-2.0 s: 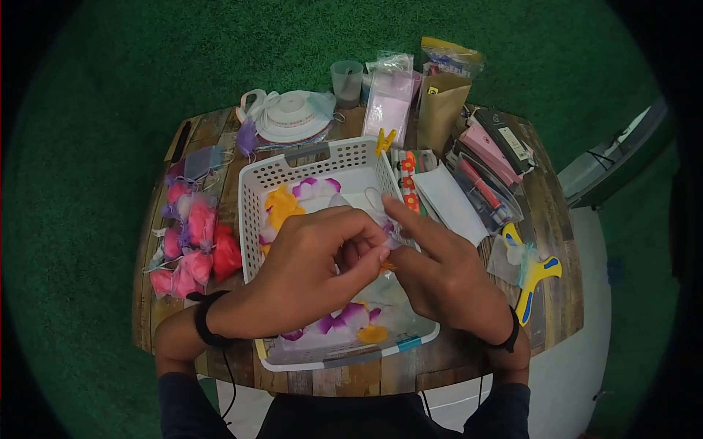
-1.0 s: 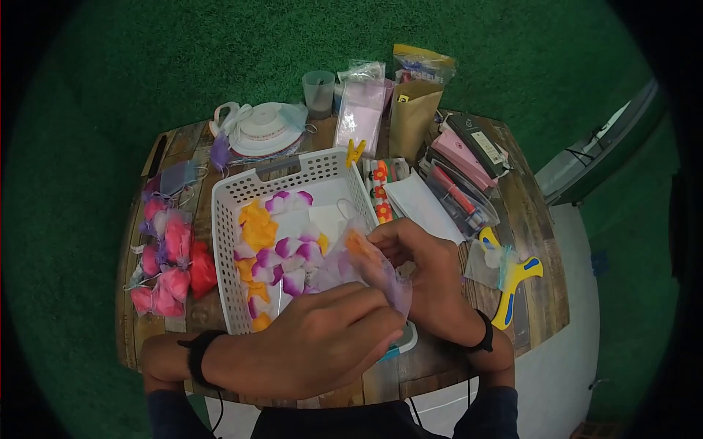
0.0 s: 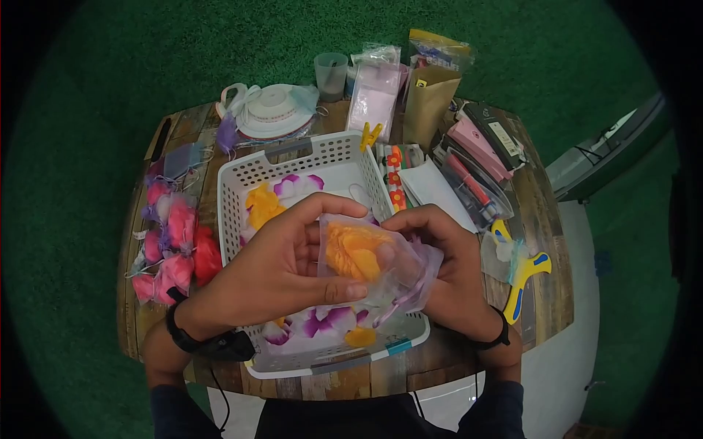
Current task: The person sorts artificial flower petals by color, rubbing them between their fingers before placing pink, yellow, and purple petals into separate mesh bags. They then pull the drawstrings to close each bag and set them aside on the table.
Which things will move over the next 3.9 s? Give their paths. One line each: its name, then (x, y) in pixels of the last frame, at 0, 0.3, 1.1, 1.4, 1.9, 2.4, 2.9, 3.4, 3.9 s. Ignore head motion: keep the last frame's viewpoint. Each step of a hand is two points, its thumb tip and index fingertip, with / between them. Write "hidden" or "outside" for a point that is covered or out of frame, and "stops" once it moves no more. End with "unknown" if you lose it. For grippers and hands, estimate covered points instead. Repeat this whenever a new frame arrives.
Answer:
sheer lilac mesh bag with yellow petals: (373, 263) (375, 265) (383, 264) (386, 267) (387, 277) (384, 279) (398, 287) (252, 237) (198, 175)
left hand: (366, 286)/(366, 217) (380, 274)/(381, 219) (389, 268)/(390, 223) (400, 279)/(400, 225) (376, 280)/(383, 228) (376, 284)/(386, 234) (356, 287)/(369, 228) (202, 221)/(221, 206) (181, 175)/(184, 165)
right hand: (380, 263)/(389, 230) (374, 273)/(387, 233) (378, 272)/(403, 228) (382, 272)/(403, 231) (383, 280)/(386, 245) (376, 284)/(382, 248) (387, 269)/(383, 252) (280, 257)/(271, 227) (263, 197)/(265, 180)

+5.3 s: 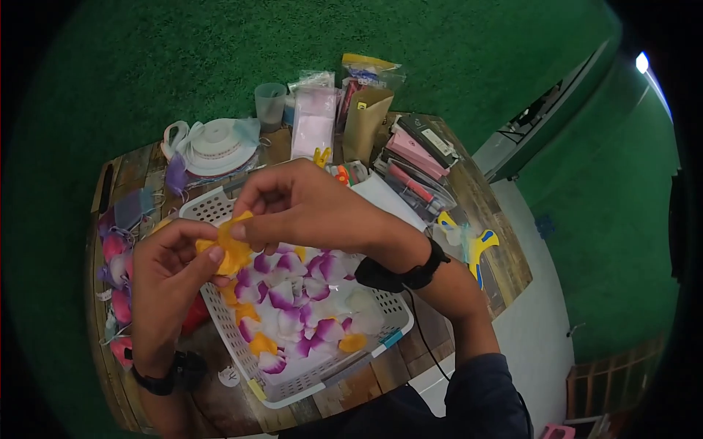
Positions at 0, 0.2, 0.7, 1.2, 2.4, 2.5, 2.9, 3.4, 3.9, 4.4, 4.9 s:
bunch of yellow fabric petals: (227, 247) (254, 242) (266, 238) (276, 225) (285, 254) (285, 250) (285, 246) (278, 250) (271, 245) (209, 222) (184, 209)
left hand: (218, 247)/(218, 233) (230, 248)/(235, 238) (245, 234)/(246, 213) (255, 239)/(257, 215) (284, 270)/(274, 228) (281, 267)/(271, 229) (273, 259)/(264, 225) (268, 255)/(270, 229) (255, 246)/(263, 226) (201, 228)/(207, 208) (167, 207)/(176, 192)
right hand: (239, 235)/(244, 227) (269, 221)/(269, 215) (291, 235)/(290, 226) (290, 214)/(290, 193) (300, 253)/(287, 220) (298, 251)/(288, 218) (302, 228)/(299, 210) (292, 242)/(285, 213) (284, 240)/(275, 217) (217, 216)/(211, 193) (180, 201)/(179, 188)

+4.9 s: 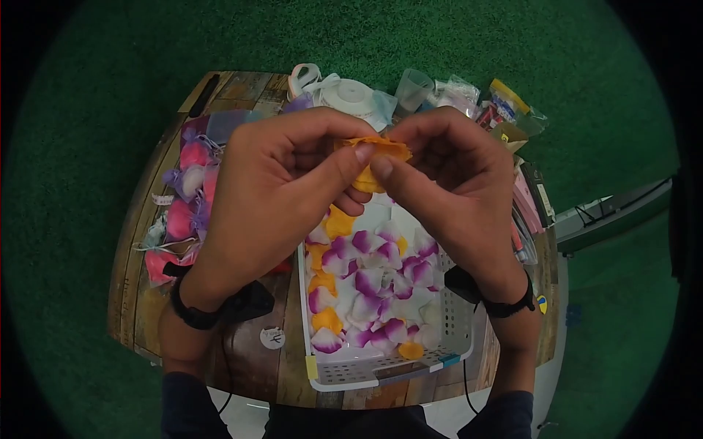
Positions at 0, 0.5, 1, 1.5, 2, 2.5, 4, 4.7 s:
bunch of yellow fabric petals: (373, 162) (371, 168) (384, 157) (372, 156) (367, 150) (369, 154) (379, 171) (490, 237)
left hand: (368, 151)/(373, 139) (376, 160)/(379, 160) (395, 183)/(387, 120) (368, 150)/(368, 129) (350, 134)/(352, 121) (359, 151)/(364, 128) (374, 164)/(376, 151) (339, 222)/(331, 211)
right hand: (389, 155)/(390, 139) (395, 155)/(393, 150) (413, 145)/(405, 144) (402, 136)/(394, 138) (406, 146)/(405, 142) (388, 137)/(399, 139) (398, 161)/(392, 148) (504, 225)/(498, 217)

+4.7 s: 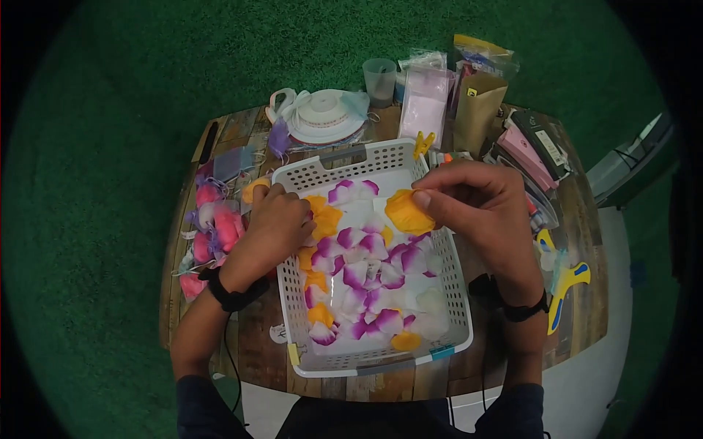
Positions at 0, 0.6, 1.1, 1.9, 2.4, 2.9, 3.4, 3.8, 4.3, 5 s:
bunch of yellow fabric petals: (410, 211) (391, 245) (379, 253) (391, 233) (389, 236) (390, 235) (392, 245) (391, 254) (384, 272) (363, 266)
left hand: (311, 225)/(304, 217) (362, 285)/(362, 271) (351, 257)/(352, 240) (370, 302)/(381, 239) (375, 309)/(382, 241) (375, 305)/(381, 243) (369, 310)/(384, 248) (374, 308)/(382, 248) (381, 290)/(380, 259) (356, 271)/(362, 252)
right hand: (423, 193)/(419, 185) (405, 242)/(398, 230) (402, 243)/(395, 232) (412, 227)/(400, 216) (413, 235)/(398, 219) (412, 240)/(398, 226) (411, 259)/(398, 236) (408, 254)/(396, 238) (408, 271)/(393, 254) (388, 281)/(374, 256)

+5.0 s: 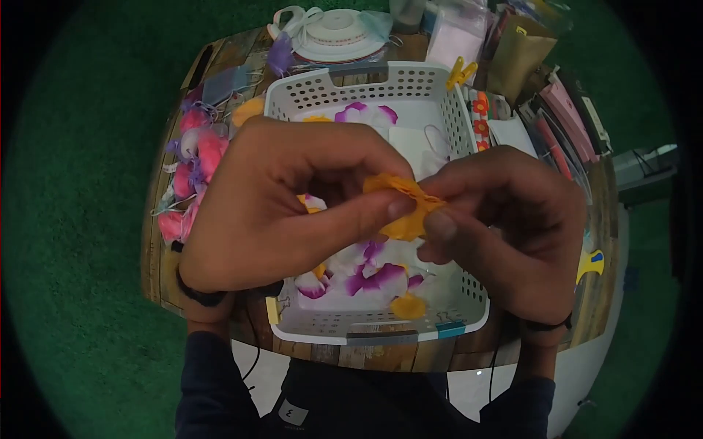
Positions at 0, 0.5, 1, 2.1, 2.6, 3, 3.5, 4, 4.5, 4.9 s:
bunch of yellow fabric petals: (402, 206) (306, 88) (269, 83) (305, 104) (311, 105) (317, 103) (318, 100) (318, 103) (315, 99) (302, 89)
left hand: (391, 214)/(401, 184) (306, 86)/(315, 84) (268, 83)/(279, 86) (310, 107)/(315, 104) (310, 100)/(313, 101) (318, 109)/(318, 104) (315, 109)/(316, 112) (315, 100)/(316, 105) (310, 93)/(314, 96) (296, 83)/(301, 89)
right hand: (440, 235)/(423, 192) (453, 280)/(448, 250) (333, 178)/(334, 166) (312, 87)/(316, 82) (315, 101)/(321, 85) (319, 91)/(322, 81) (320, 85)/(321, 79) (322, 88)/(322, 82) (322, 91)/(320, 87) (358, 159)/(334, 147)

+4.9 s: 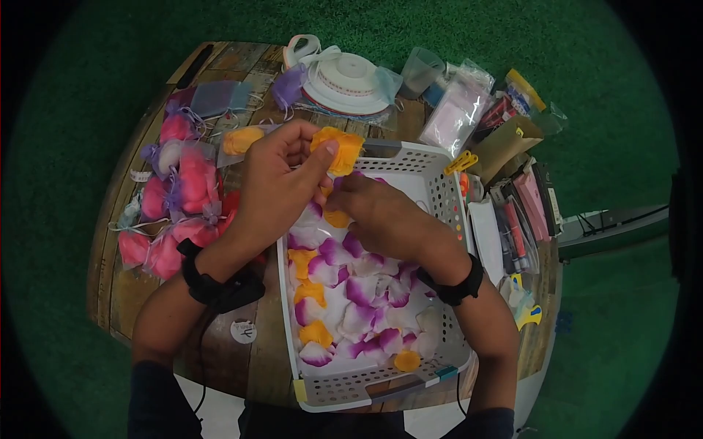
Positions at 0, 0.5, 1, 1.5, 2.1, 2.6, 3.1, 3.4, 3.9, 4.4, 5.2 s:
bunch of yellow fabric petals: (337, 150) (341, 148) (343, 154) (348, 158) (346, 162) (348, 159) (342, 154) (341, 149) (335, 145) (333, 140) (335, 146)
left hand: (334, 144)/(333, 149) (336, 143)/(333, 148) (339, 152)/(338, 152) (345, 156)/(343, 158) (349, 161)/(344, 156) (347, 158)/(343, 156) (342, 152)/(338, 148) (340, 146)/(336, 144) (333, 139)/(329, 137) (336, 137)/(331, 136) (334, 141)/(334, 135)
right hand: (357, 225)/(337, 208) (368, 177)/(362, 167) (363, 158)/(368, 150) (362, 152)/(368, 152) (360, 159)/(370, 161) (360, 153)/(364, 152) (360, 156)/(362, 154) (336, 196)/(331, 192) (346, 160)/(347, 154) (382, 123)/(378, 118) (346, 150)/(349, 144)

